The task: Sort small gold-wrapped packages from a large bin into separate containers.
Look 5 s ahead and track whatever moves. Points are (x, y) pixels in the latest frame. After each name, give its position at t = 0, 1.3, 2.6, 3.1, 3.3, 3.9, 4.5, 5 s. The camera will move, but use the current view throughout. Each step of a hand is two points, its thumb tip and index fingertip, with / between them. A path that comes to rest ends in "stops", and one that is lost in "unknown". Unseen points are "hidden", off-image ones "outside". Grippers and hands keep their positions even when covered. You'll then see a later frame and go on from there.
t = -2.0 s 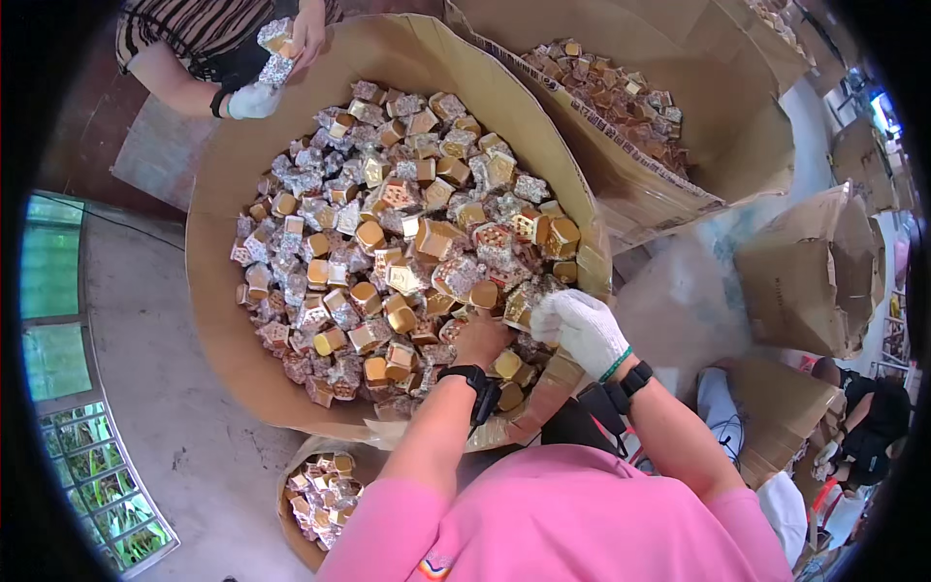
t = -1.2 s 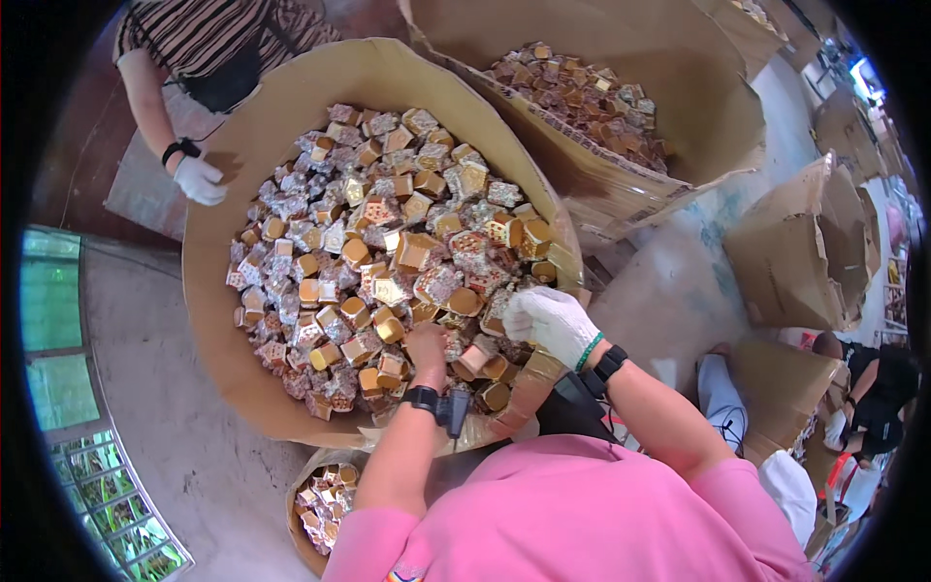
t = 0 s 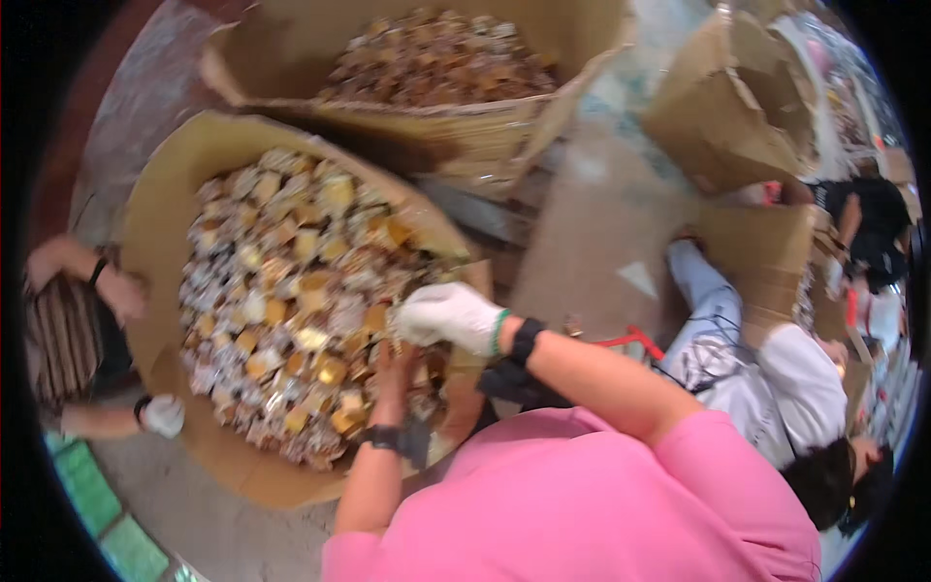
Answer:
gold house-shaped package: hidden (388, 366) (339, 376) (332, 380) (301, 370) (322, 343) (350, 327) (344, 336)
gold house-shaped package: hidden hidden (382, 386) (377, 381) (362, 380) (358, 389) (365, 393) (366, 387)
left hand: (412, 345)/(398, 339) (403, 391)/(364, 372) (319, 396)/(350, 361) (299, 400)/(341, 358) (289, 395)/(312, 363) (305, 364)/(330, 354) (339, 348)/(361, 344) (326, 356)/(351, 349)
right hand: (406, 312)/(405, 326) (386, 317)/(406, 342) (345, 338)/(352, 349) (358, 347)/(367, 344) (354, 347)/(365, 348) (359, 408)/(364, 376) (381, 420)/(393, 394) (396, 360)/(395, 354)

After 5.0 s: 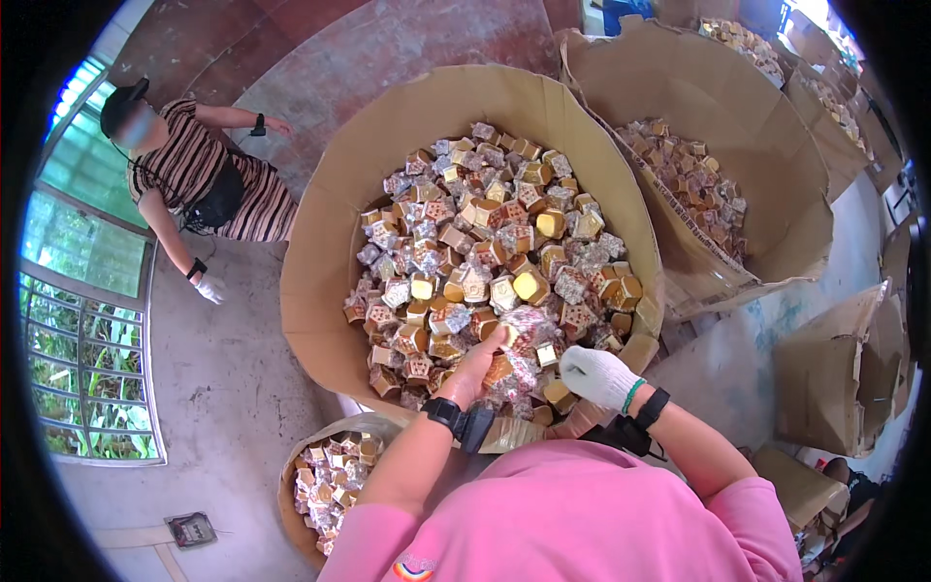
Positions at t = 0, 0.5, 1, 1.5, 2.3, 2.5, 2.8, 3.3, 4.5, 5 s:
gold house-shaped package: (527, 327) (629, 140) hidden hidden hidden hidden hidden hidden hidden hidden
gold house-shaped package: (506, 372) (657, 190) hidden hidden hidden hidden hidden hidden hidden hidden
gold house-shaped package: hidden hidden hidden (525, 327) (507, 384) (515, 381) (531, 356) hidden hidden (495, 429)
left hand: (503, 328)/(519, 340) (566, 169)/(599, 187) (535, 283)/(513, 278) (514, 336)/(511, 317) (488, 357)/(498, 362) (495, 352)/(504, 356) (520, 341)/(536, 339) (566, 306)/(596, 279) (513, 405)/(513, 371) (528, 397)/(526, 368)
right hand: (566, 377)/(566, 372) (576, 378)/(578, 375) (571, 397)/(575, 394) (578, 388)/(575, 394) (528, 391)/(531, 408) (538, 381)/(539, 401) (577, 378)/(580, 392) (591, 402)/(588, 395) (536, 405)/(543, 414) (559, 382)/(557, 401)

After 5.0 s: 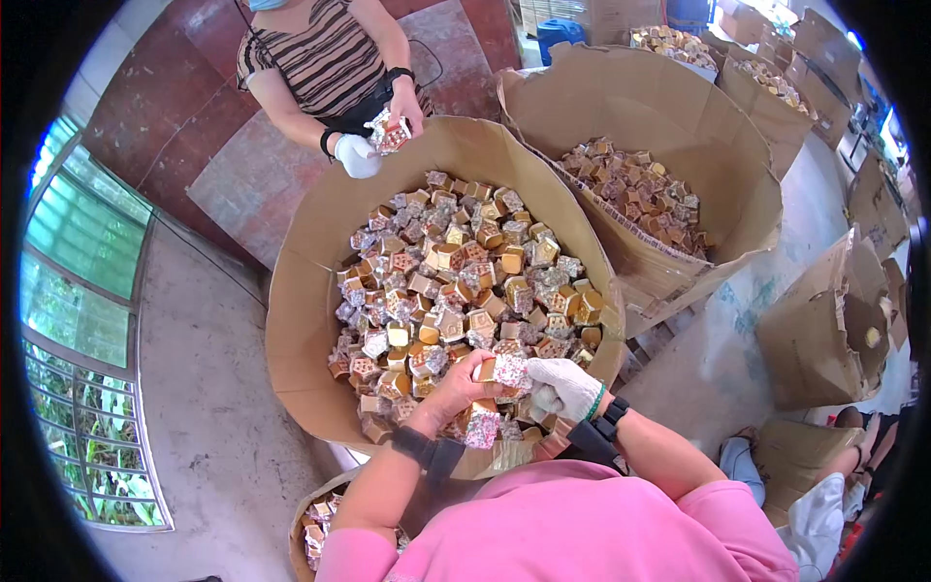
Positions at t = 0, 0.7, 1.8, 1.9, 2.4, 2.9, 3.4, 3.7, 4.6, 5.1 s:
gold house-shaped package: (482, 425) (566, 278) hidden hidden hidden hidden hidden hidden hidden hidden
gold house-shaped package: (502, 370) (542, 235) hidden hidden hidden hidden hidden hidden hidden hidden
gold house-shaped package: hidden hidden (512, 359) (508, 357) (504, 360) (505, 394) (514, 388) hidden hidden hidden
gold house-shaped package: hidden hidden hidden hidden hidden hidden hidden (554, 357) (522, 363) (518, 371)
left hand: (506, 385)/(501, 363) (523, 251)/(536, 246) (507, 347)/(512, 353) (501, 346)/(511, 354) (489, 359)/(495, 359) (483, 364)/(494, 370) (501, 363)/(507, 365) (545, 363)/(526, 348) (518, 381)/(504, 355) (511, 388)/(507, 365)
right hand: (531, 362)/(534, 382) (561, 366)/(557, 363) (568, 371)/(576, 369) (553, 369)/(563, 367) (524, 388)/(532, 383) (513, 398)/(517, 407) (558, 344)/(557, 347) (589, 355)/(583, 349) (547, 339)/(556, 364) (549, 342)/(550, 369)

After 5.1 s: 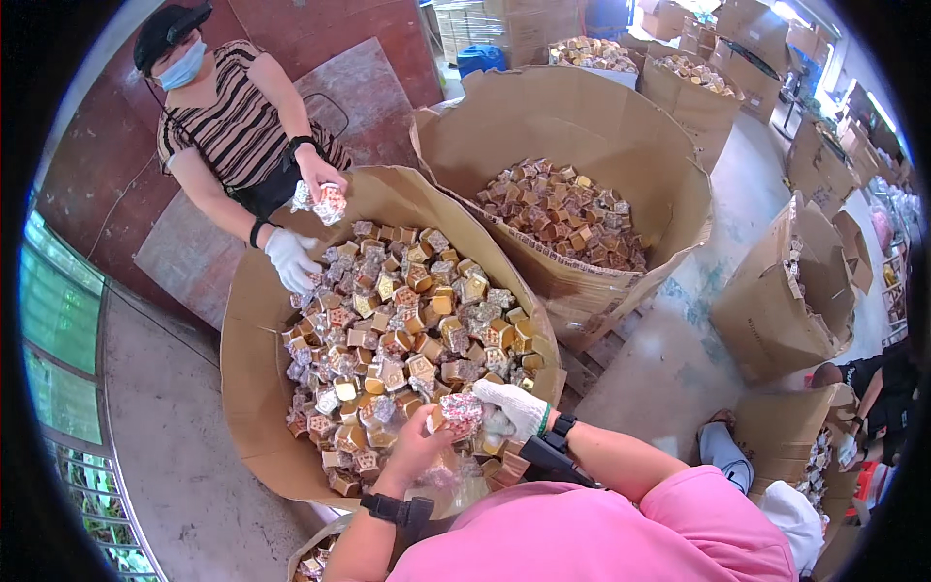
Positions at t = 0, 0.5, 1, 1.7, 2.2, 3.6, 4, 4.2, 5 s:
gold house-shaped package: hidden (455, 426) (577, 226) hidden hidden hidden hidden hidden hidden
gold house-shaped package: (457, 413) (436, 378) (543, 178) hidden hidden hidden hidden hidden hidden
gold house-shaped package: hidden hidden hidden (469, 396) (440, 411) (439, 357) (553, 180) hidden hidden
left hand: (451, 432)/(444, 410) (439, 389)/(450, 387) (475, 331)/(470, 328) (478, 408)/(461, 401) (440, 423)/(428, 395) (412, 346)/(442, 343) (465, 365)/(470, 369) (459, 429)/(459, 432) (505, 451)/(495, 437)
right hand: (478, 383)/(485, 408) (504, 369)/(504, 381) (508, 393)/(503, 393) (506, 400)/(511, 403) (482, 395)/(479, 399) (491, 398)/(493, 402) (498, 392)/(498, 403) (509, 390)/(509, 394) (524, 374)/(520, 380)

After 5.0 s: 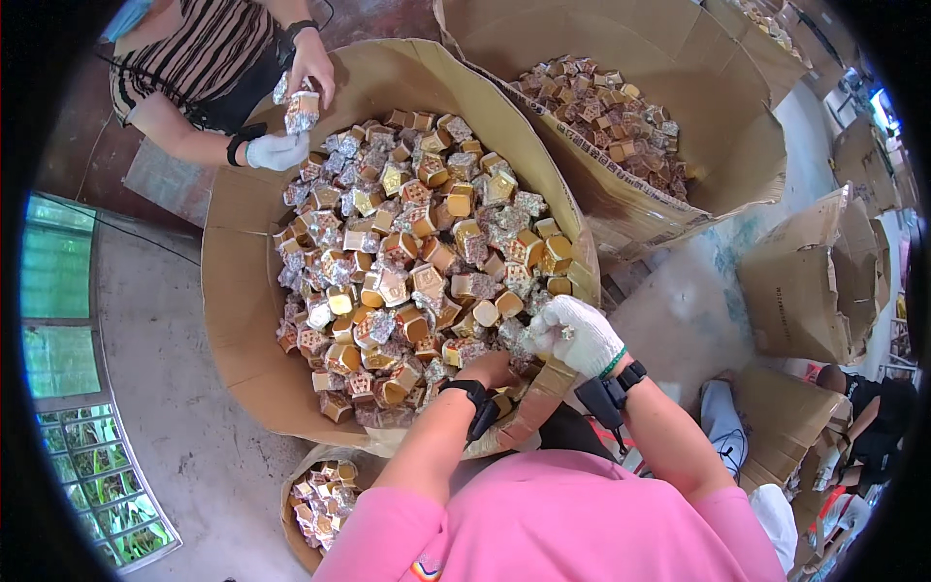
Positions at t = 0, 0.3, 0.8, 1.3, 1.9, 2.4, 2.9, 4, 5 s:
gold house-shaped package: hidden (481, 352) (445, 347) (452, 366) (525, 149) hidden hidden hidden hidden
gold house-shaped package: hidden hidden hidden hidden hidden hidden (483, 320) (438, 383) (645, 110)
left hand: (515, 382)/(505, 363) (461, 341)/(467, 336) (413, 332)/(433, 318) (438, 337)/(461, 342) (440, 172)/(485, 180) (545, 349)/(549, 327) (476, 337)/(472, 315) (438, 344)/(451, 351) (423, 264)/(414, 268)
right hand: (558, 309)/(552, 316) (550, 308)/(546, 316) (478, 343)/(481, 355) (468, 369)/(481, 384) (561, 298)/(557, 311) (628, 290)/(614, 303) (555, 323)/(552, 326) (461, 407)/(476, 388) (504, 363)/(514, 361)

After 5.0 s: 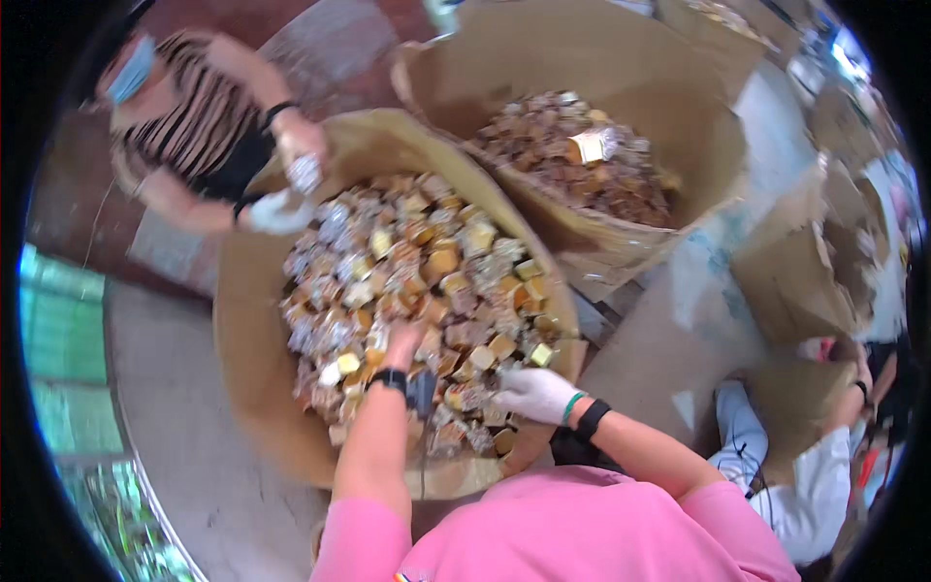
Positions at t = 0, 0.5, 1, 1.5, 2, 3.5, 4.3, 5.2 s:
left hand: (419, 320)/(412, 325) (438, 334)/(441, 342) (504, 347)/(514, 361) (502, 378)/(516, 394) (468, 381)/(488, 399) (402, 233)/(428, 227) (512, 304)/(521, 286) (484, 270)/(490, 272)
right hand: (497, 402)/(507, 399) (494, 402)/(493, 397) (446, 415)/(448, 400) (434, 455)/(448, 455) (413, 441)/(431, 427) (504, 417)/(509, 412) (502, 429)/(511, 424) (499, 427)/(511, 424)

